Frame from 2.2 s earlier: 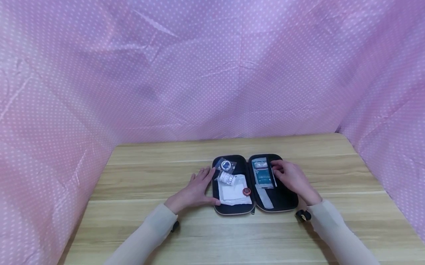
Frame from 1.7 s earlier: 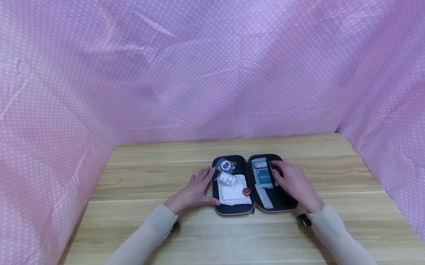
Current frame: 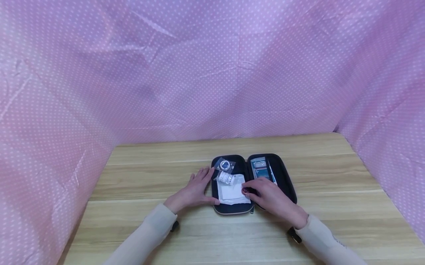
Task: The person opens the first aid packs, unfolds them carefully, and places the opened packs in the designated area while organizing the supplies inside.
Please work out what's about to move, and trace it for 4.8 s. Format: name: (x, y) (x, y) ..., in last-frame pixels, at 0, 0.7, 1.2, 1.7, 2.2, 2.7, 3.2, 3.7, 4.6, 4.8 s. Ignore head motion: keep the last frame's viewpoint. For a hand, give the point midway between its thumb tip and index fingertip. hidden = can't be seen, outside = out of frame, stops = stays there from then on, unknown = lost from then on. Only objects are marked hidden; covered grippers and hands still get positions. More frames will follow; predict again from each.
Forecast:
small round red tin: (245, 191) (252, 184) (260, 183) (271, 182) (281, 182) (284, 183) (283, 187) (279, 192) (272, 196) (272, 196)
right hand: (244, 193) (250, 187) (259, 186) (270, 185) (280, 184) (285, 184) (283, 187) (279, 192) stops

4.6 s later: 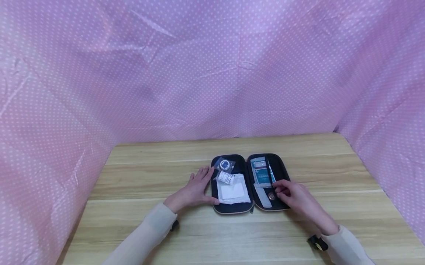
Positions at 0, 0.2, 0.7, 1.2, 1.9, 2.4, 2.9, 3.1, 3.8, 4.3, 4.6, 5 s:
wrapped white bandage roll: (226, 177) (226, 177) (226, 177) (226, 177) (226, 177) (226, 178) (240, 173) (251, 169) (262, 169) stops
right hand: (276, 193) (275, 192) (275, 189) (272, 176) (232, 181) (229, 182) (243, 176) (255, 172) (265, 171) (246, 180) (239, 187) (236, 191)

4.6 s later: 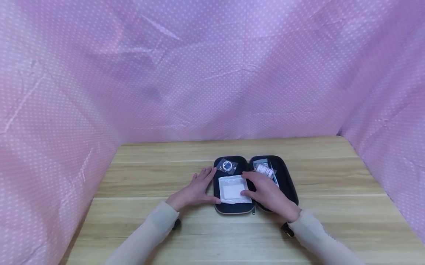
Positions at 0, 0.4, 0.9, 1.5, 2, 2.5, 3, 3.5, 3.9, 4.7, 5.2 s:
flat white gauze packet: (234, 189) (233, 194) (231, 193) (232, 191) (239, 176) (239, 171) (233, 167) (232, 178) (232, 188) (232, 195) (232, 194)
left hand: (217, 186) (216, 187) (218, 189) (217, 188) (219, 190) (220, 195) (219, 194) (219, 192) (219, 192) (220, 193) (222, 195)
right hand: (241, 186) (238, 190) (236, 189) (239, 182) (250, 169) (249, 164) (243, 161) (239, 170) (237, 178) (237, 186) (235, 183)

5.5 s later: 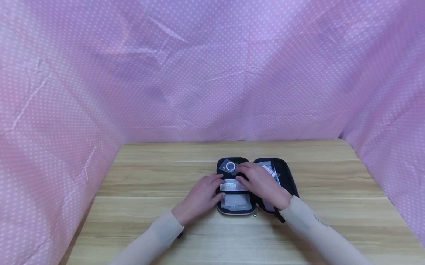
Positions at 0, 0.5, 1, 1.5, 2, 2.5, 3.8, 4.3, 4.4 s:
tape roll in clear wrapper: (230, 166) (230, 166) (228, 169) (232, 166) (239, 166) (239, 171) (227, 171) stops
left hand: (223, 190) (217, 179) (217, 181) (219, 174) (223, 174) stops
right hand: (235, 175) (228, 170) (230, 173) (233, 168) (241, 167) (241, 173) (228, 177) (230, 172) (230, 172)

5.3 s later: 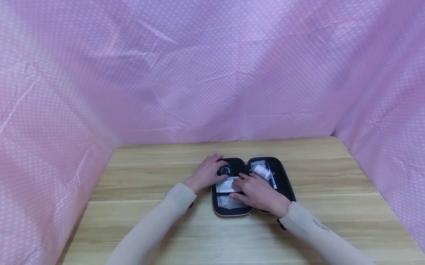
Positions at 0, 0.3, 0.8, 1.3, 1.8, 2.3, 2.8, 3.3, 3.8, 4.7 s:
wrapped white bandage roll: (262, 172) (262, 172) (262, 172) (259, 172) (260, 171) (249, 172) (239, 176) (237, 179) (238, 181) (236, 185)
left hand: (226, 171) (226, 170) (226, 171) (230, 192) (231, 200) (226, 177) (229, 174) (235, 186) (239, 186) (235, 187)
right hand: (230, 192) (229, 197) (236, 180) (258, 165) (261, 170) (250, 173) (239, 178) (236, 180) (241, 171) (238, 174)

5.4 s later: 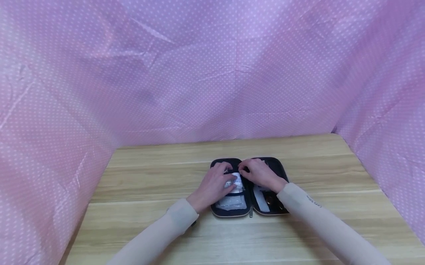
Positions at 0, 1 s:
left hand: (235, 184) (233, 174)

